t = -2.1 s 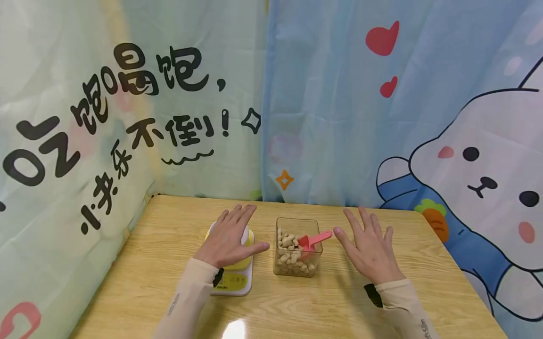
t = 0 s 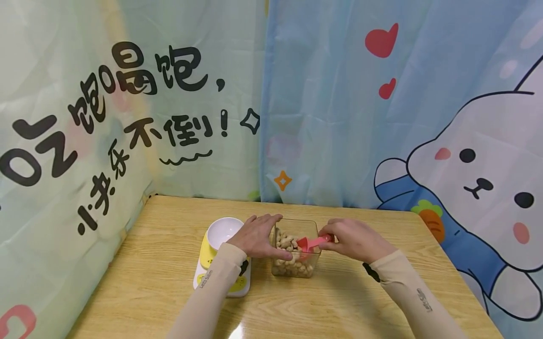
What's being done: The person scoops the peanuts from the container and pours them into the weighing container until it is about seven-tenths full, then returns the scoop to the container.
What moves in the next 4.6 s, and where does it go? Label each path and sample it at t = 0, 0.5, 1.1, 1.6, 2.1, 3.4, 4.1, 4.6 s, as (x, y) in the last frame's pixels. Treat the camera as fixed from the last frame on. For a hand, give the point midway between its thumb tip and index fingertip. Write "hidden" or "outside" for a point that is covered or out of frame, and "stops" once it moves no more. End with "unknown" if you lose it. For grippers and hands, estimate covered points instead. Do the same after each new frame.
pink plastic scoop: (311, 243) (309, 242) (310, 238) (305, 238) (310, 237) (314, 238) (310, 224) (281, 217)
scoopful of peanuts: hidden hidden hidden (290, 244) (294, 239) (297, 237) (293, 223) (264, 216)
left hand: (303, 230) (303, 230) (304, 230) (303, 230) (303, 230) (247, 226) stops
right hand: (333, 240) (330, 241) (330, 234) (323, 235) (334, 233) (339, 235) (336, 224) (308, 216)

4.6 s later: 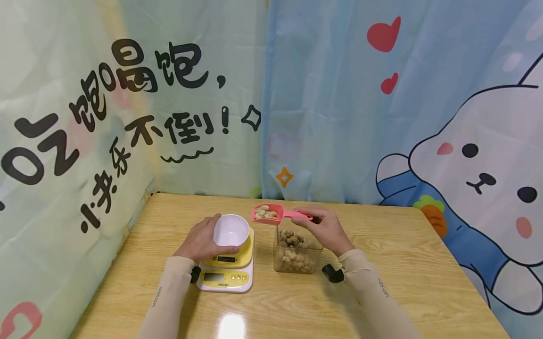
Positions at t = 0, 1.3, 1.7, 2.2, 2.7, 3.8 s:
pink plastic scoop: (283, 214) (255, 224) (266, 220) (308, 215) (316, 227) (314, 234)
scoopful of peanuts: (266, 213) (229, 234) stops
left hand: (250, 225) (250, 225) (250, 225) (251, 226) (251, 227) (283, 217)
right hand: (310, 213) (279, 221) (292, 217) (333, 214) (333, 226) (331, 233)

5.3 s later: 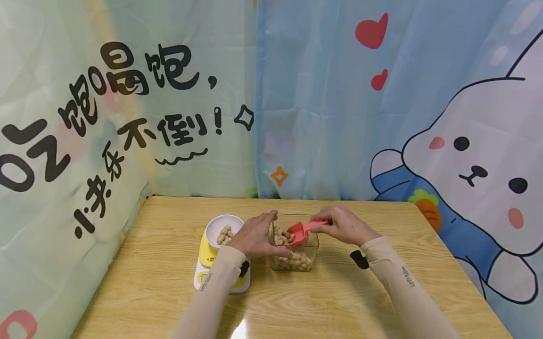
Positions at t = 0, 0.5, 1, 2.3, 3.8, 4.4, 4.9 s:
scoopful of peanuts: hidden hidden (287, 236) (286, 228) (288, 225) (292, 225) (294, 223)
left hand: (302, 226) (302, 226) (301, 226) (301, 226) (290, 223) (254, 220) (244, 224)
right hand: (324, 225) (324, 224) (322, 223) (326, 218) (328, 221) (334, 221) (335, 221)

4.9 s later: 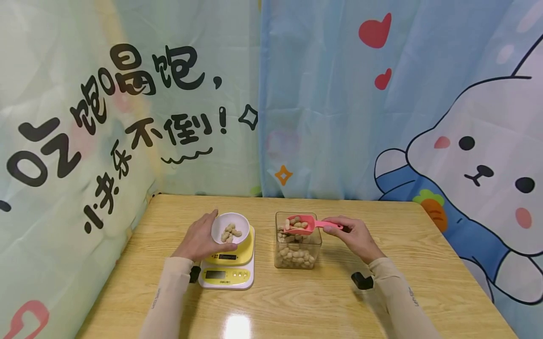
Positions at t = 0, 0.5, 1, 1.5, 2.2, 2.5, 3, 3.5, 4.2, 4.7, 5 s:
pink plastic scoop: (314, 223) (311, 216) (280, 212) (260, 219) (259, 221) (266, 218) (301, 213) (314, 223) (311, 227) stops
scoopful of peanuts: (297, 222) (292, 215) (263, 212) (248, 223) (232, 235) stops
left hand: (248, 223) (249, 226) (249, 226) (249, 225) (250, 225) (250, 226) (249, 226) (250, 226) (252, 221) (301, 225) (304, 224)
right hand: (338, 220) (335, 213) (307, 209) (285, 215) (283, 218) (292, 214) (327, 209) (335, 219) (331, 223) stops

